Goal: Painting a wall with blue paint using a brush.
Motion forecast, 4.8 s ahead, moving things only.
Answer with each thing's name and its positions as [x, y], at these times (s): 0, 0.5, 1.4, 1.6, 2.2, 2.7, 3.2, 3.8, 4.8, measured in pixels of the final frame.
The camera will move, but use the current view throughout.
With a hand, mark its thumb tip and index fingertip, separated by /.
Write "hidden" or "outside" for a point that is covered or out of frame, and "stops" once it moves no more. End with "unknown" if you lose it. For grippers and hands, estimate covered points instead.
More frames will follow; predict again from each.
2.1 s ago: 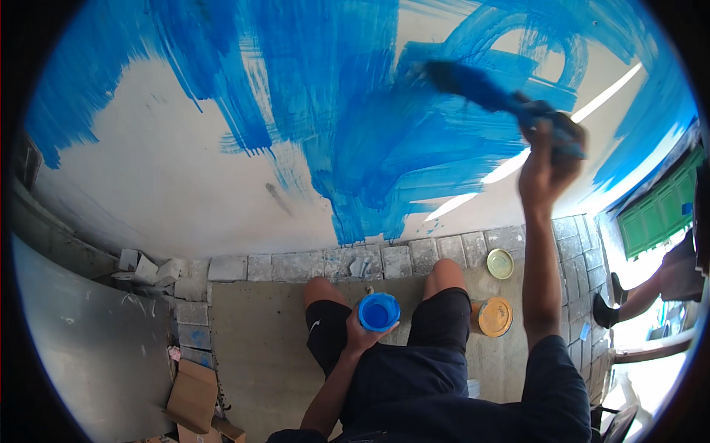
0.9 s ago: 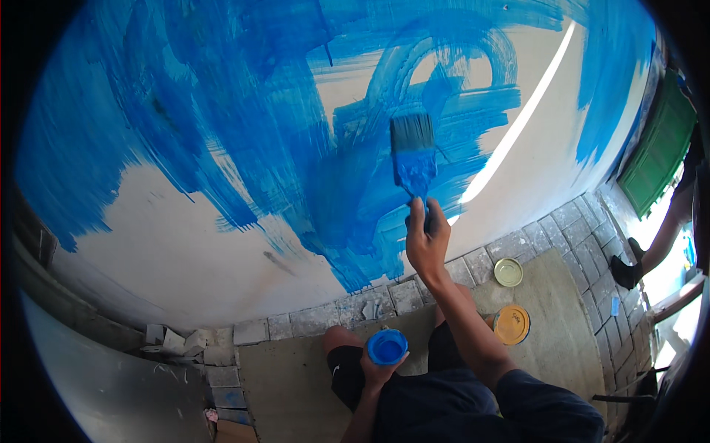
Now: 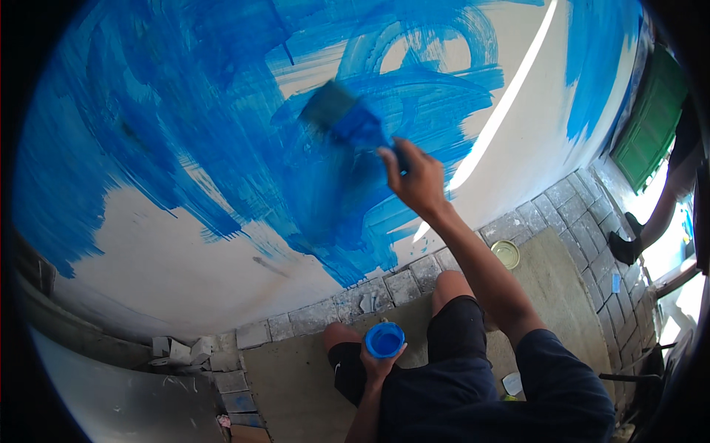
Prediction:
wide blue paintbrush: [364, 128] [406, 118] [412, 332] [416, 328] [409, 298] [413, 302] [444, 292] [458, 301] [459, 298]
blue plastic paint cup: [384, 340] [385, 340] [408, 342] [404, 339] [405, 320] [405, 312] stops
left hand: [405, 345]/[381, 331] [404, 345]/[381, 331] [426, 349]/[403, 327] [425, 346]/[400, 323] [431, 335]/[396, 298] [428, 324]/[398, 290] unknown
right hand: [383, 150]/[393, 142] [421, 147]/[426, 146] [431, 330]/[436, 318] [439, 320]/[443, 311] [411, 305]/[416, 285] [415, 306]/[422, 299] [478, 269]/[478, 274] [499, 276]/[490, 281] [495, 281]/[491, 282]

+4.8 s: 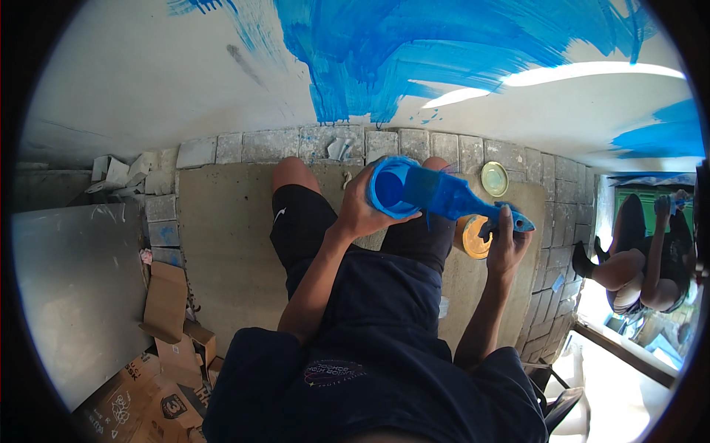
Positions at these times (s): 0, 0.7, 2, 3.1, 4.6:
wide blue paintbrush: [457, 199] [456, 144] [476, 32] [619, 62] [541, 56]
blue plastic paint cup: [396, 187] [391, 146] [291, 131] [310, 180] [357, 198]
left hand: [416, 216]/[397, 163] [412, 174]/[391, 122] [325, 150]/[287, 108] [346, 195]/[311, 159] [375, 212]/[353, 184]
right hand: [504, 208]/[497, 205] [511, 155]/[500, 148] [508, 61]/[509, 36] [625, 109]/[620, 100] [575, 104]/[572, 88]

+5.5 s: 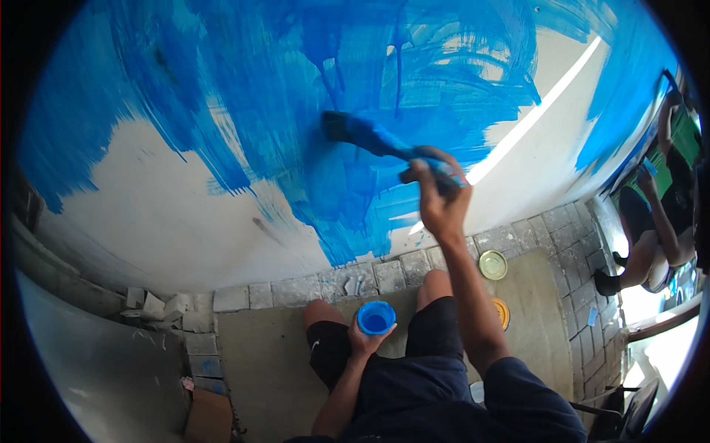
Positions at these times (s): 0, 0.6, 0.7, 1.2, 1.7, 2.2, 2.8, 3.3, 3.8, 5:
wide blue paintbrush: [383, 142] [369, 118] [373, 103] [574, 106] [311, 129] [582, 115] [491, 208] [508, 190] [436, 107] [354, 95]
right hand: [426, 164]/[427, 151] [436, 127]/[432, 116] [418, 117]/[416, 107] [587, 121]/[589, 116] [338, 140]/[350, 119] [604, 146]/[596, 141] [516, 232]/[504, 225] [512, 235]/[504, 226] [470, 152]/[472, 143] [402, 134]/[411, 125]

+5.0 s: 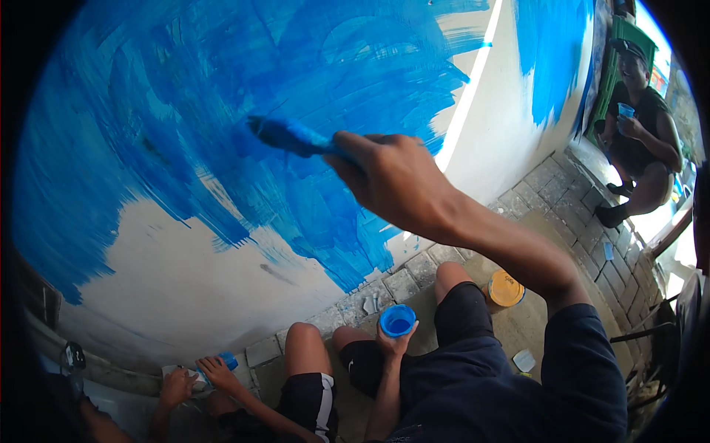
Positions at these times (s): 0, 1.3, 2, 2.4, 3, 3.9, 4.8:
wide blue paintbrush: [302, 140] [411, 56] [283, 10] [190, 144] [198, 175] [448, 221] [424, 299]
blue plastic paint cup: [397, 321] [397, 324] [396, 323] [395, 325] [397, 320] [399, 318] [411, 313]
left hand: [415, 323]/[390, 315] [417, 323]/[392, 316] [418, 321]/[393, 314] [413, 325]/[388, 317] [414, 320]/[388, 312] [418, 319]/[391, 311] [434, 318]/[405, 300]
right hand: [344, 155]/[349, 146] [444, 63]/[448, 59] [293, 16]/[309, 21] [211, 171]/[227, 177] [238, 208]/[247, 202] [468, 242]/[464, 245] [454, 284]/[448, 277]

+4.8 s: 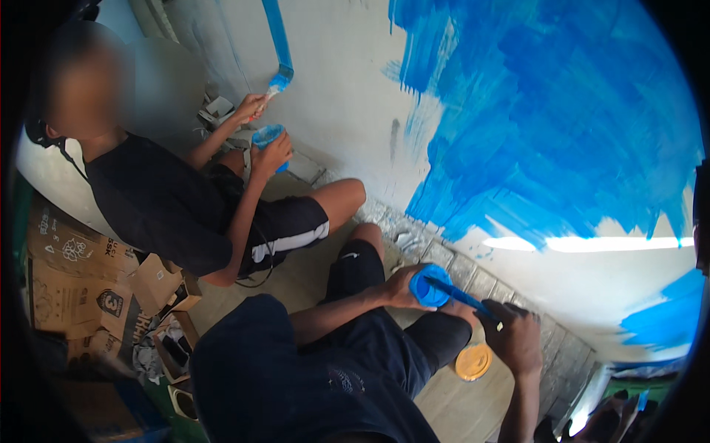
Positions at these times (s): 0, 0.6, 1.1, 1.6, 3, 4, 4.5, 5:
wide blue paintbrush: [458, 295] [479, 293] [453, 283] [428, 267] [431, 269] [446, 287] [459, 276] [427, 269]
blue plastic paint cup: [429, 286] [436, 280] [433, 284] [413, 270] [416, 274] [434, 292] [441, 273] [413, 277]
left hand: [433, 310]/[440, 273] [437, 307]/[448, 264] [435, 312]/[446, 267] [417, 301]/[429, 260] [423, 238]/[403, 187] [361, 201]/[315, 163] [417, 244]/[393, 199] [419, 288]/[422, 256]
right hand: [484, 316]/[488, 307] [498, 311]/[506, 301] [457, 289]/[464, 282] [481, 359]/[485, 363] [452, 348]/[482, 344] [463, 349]/[486, 345] [454, 345]/[477, 342] [461, 349]/[485, 342]

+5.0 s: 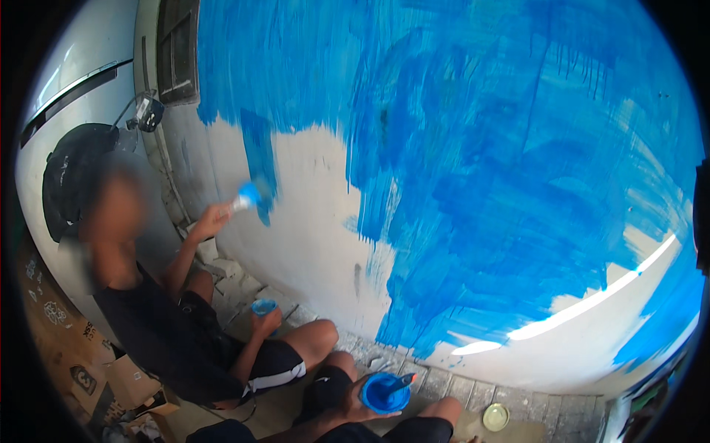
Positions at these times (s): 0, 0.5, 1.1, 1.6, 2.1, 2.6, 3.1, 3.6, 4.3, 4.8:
wide blue paintbrush: [395, 387] [398, 388] [403, 389] [381, 390] [349, 373] [348, 362] [334, 342] [302, 352] [359, 330] [352, 337]
blue plastic paint cup: [384, 394] [386, 396] [389, 398] [368, 397] [340, 383] [337, 369] [326, 351] [292, 360] [360, 352] [348, 354]
round metal can lid: [496, 416] [496, 416] [496, 416] [496, 416] [496, 416] [496, 416] [496, 416] [496, 416] [495, 415] outside
small crumpled gray scrap: [379, 362] [379, 362] [379, 362] [379, 362] [379, 362] [379, 362] [379, 362] [415, 368] outside outside
right hand: outside/[474, 435] outside/[479, 438] outside outside [424, 398]/[438, 394] [447, 417]/[459, 412] [397, 378]/[406, 381] [420, 377]/[423, 383] [479, 428]/[472, 435] outside

